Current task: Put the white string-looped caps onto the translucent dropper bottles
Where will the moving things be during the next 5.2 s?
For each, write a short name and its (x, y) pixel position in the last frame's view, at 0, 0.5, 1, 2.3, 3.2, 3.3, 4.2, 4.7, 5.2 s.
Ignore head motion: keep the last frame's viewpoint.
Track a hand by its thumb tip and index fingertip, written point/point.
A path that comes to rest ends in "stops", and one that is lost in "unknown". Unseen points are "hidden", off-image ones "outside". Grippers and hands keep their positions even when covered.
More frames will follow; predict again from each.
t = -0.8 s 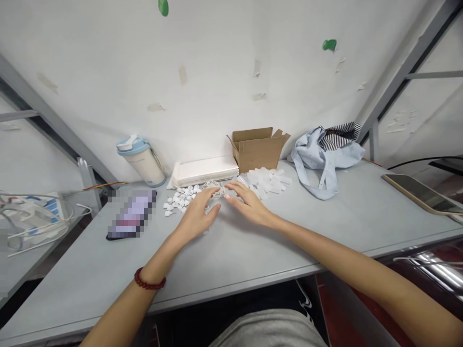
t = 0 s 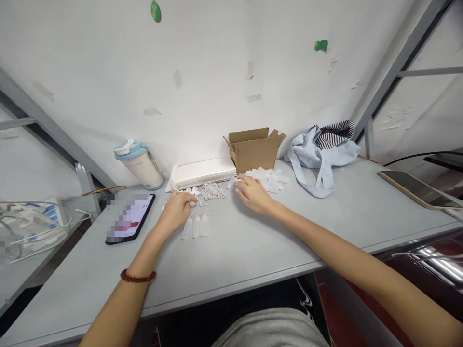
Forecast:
translucent dropper bottle: hidden hidden (237, 193) (221, 205) (226, 197) (225, 197) (223, 205) (222, 207) (212, 214)
white string-looped cap: hidden hidden (207, 201) (216, 199) (221, 195) (221, 195) (223, 195) (223, 198) (214, 204)
left hand: (187, 203)/(198, 203) (196, 207)/(209, 206) (196, 207)/(209, 204) (214, 199)/(217, 199) (218, 204)/(226, 195) (218, 204)/(227, 195) (226, 212)/(227, 194) (224, 214)/(227, 199) (217, 222)/(218, 205)
right hand: (238, 189)/(234, 185) (244, 189)/(238, 191) (237, 195)/(236, 194) (218, 213)/(217, 207) (224, 203)/(220, 189) (223, 203)/(220, 191) (222, 202)/(223, 199) (220, 206)/(224, 201) (228, 206)/(219, 208)

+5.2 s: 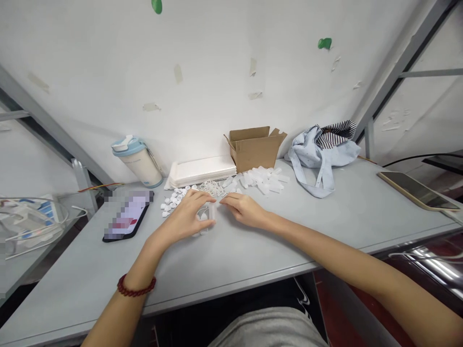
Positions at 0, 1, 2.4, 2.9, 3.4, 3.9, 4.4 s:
translucent dropper bottle: (212, 212) (211, 223) stops
white string-looped cap: (213, 202) (211, 214) stops
left hand: (216, 220)/(218, 204) (214, 234)/(216, 218) (201, 196)/(208, 195) (202, 196)/(208, 195) (209, 197)/(213, 197) (212, 196)/(214, 200) (206, 195)/(208, 200)
right hand: (228, 205)/(219, 207) (228, 206)/(226, 209) (228, 202)/(226, 197) (230, 192)/(228, 182) (232, 192)/(224, 180) (218, 215)/(208, 194) (231, 198)/(227, 191)

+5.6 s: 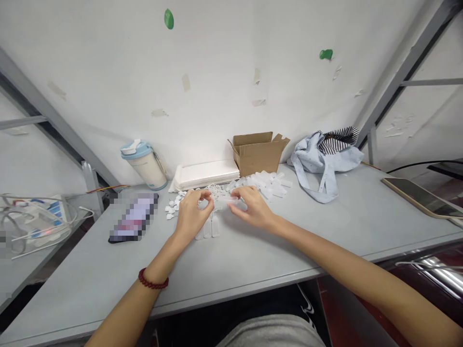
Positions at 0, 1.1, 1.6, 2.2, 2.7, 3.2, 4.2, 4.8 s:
translucent dropper bottle: (234, 200) (224, 201) (228, 202) (218, 209) (218, 209) (219, 209) (222, 225) (225, 225)
translucent dropper bottle: hidden (230, 219) (234, 212) (239, 205) hidden hidden hidden (247, 220)
white string-looped cap: (211, 198) (219, 197) (222, 198) (222, 203) (221, 202) (220, 200) (222, 217) (223, 216)
left hand: (210, 199)/(212, 197) (218, 201)/(222, 197) (220, 204)/(229, 195) (221, 206)/(225, 207) (231, 212)/(232, 197) (225, 215)/(222, 201) (226, 234)/(229, 222) (206, 202)/(211, 203)
right hand: (230, 204)/(232, 200) (228, 208)/(223, 192) (228, 207)/(224, 195) (234, 194)/(235, 187) (225, 208)/(226, 200) (229, 216)/(227, 216) (236, 217)/(232, 210) (239, 210)/(243, 207)

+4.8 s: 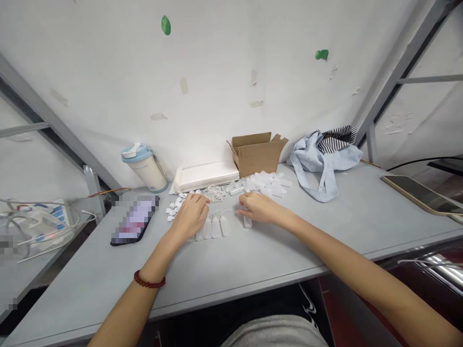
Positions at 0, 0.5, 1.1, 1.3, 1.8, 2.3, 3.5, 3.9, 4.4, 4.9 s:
translucent dropper bottle: (247, 221) (246, 221) (247, 216) (247, 215) (247, 211) (229, 206) (230, 201) (229, 208) (224, 205) (227, 200)
white string-looped cap: hidden hidden hidden (204, 193) (201, 193) (210, 196) (225, 204) (225, 205) (224, 200) (224, 195)
left hand: (206, 204)/(211, 204) (211, 202)/(214, 203) (208, 196)/(214, 199) (200, 190)/(209, 191) (201, 190)/(202, 188) (215, 197)/(211, 195) (225, 210)/(231, 205) (227, 205)/(226, 209) (225, 202)/(227, 200) (227, 209)/(227, 198)
right hand: (239, 210)/(243, 207) (242, 212)/(246, 210) (241, 216)/(244, 212) (241, 218)/(244, 212) (245, 220)/(250, 212) (232, 211)/(229, 201) (231, 206)/(231, 197) (226, 215)/(229, 205) (229, 210)/(225, 201) (230, 205)/(230, 198)

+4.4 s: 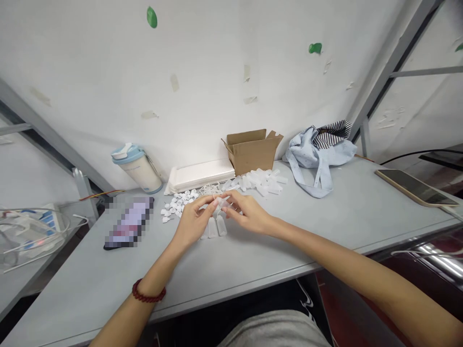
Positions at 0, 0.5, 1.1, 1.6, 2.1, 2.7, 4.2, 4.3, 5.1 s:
translucent dropper bottle: (220, 204) (222, 199) (219, 209) (229, 220) stops
white string-looped cap: (219, 200) (219, 195) (220, 199) (226, 212) stops
left hand: (220, 201)/(222, 199) (222, 208)/(222, 197) (226, 215)/(224, 199) (230, 226)/(229, 212) (230, 229)/(227, 215) (230, 231)/(226, 218) (193, 211)/(207, 203) (193, 211)/(207, 203) (193, 211)/(207, 207)
right hand: (224, 209)/(220, 200) (226, 204)/(225, 197) (223, 209)/(226, 201) (234, 197)/(237, 198) (230, 207)/(231, 208) (229, 210)/(230, 211) (258, 185)/(251, 178) (258, 185)/(251, 179) (256, 186)/(248, 180)

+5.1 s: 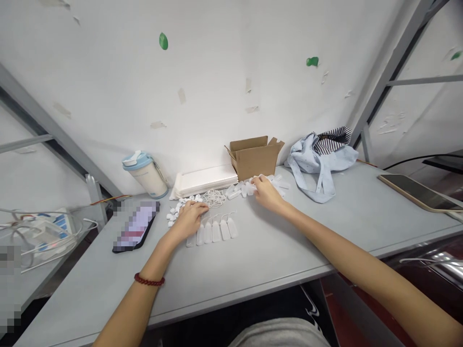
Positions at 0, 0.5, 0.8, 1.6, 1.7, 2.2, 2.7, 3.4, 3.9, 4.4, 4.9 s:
translucent dropper bottle: (251, 186) (235, 193) (233, 195) (228, 201) (228, 200) (228, 201) (227, 202) (227, 206) (229, 204) (232, 209) (232, 212)
white string-looped cap: (207, 207) (206, 201) (213, 204) (217, 206) (217, 206) (219, 206) (219, 205) (222, 206) (225, 207) (228, 201) (230, 203)
left hand: (198, 215)/(211, 212) (207, 204)/(211, 198) (209, 207)/(215, 203) (209, 207)/(218, 203) (208, 207)/(217, 203) (209, 209)/(218, 204) (209, 207)/(218, 202) (223, 208)/(223, 204) (225, 209)/(227, 208) (236, 221)/(232, 201) (233, 220)/(236, 201)
right hand: (259, 191)/(251, 185) (246, 197)/(235, 191) (240, 198)/(233, 193) (237, 201)/(230, 197) (237, 202)/(230, 197) (236, 203)/(229, 197) (235, 203)/(224, 195) (228, 211)/(222, 203) (228, 208)/(224, 204) (230, 202)/(222, 205) (230, 203)/(223, 208)

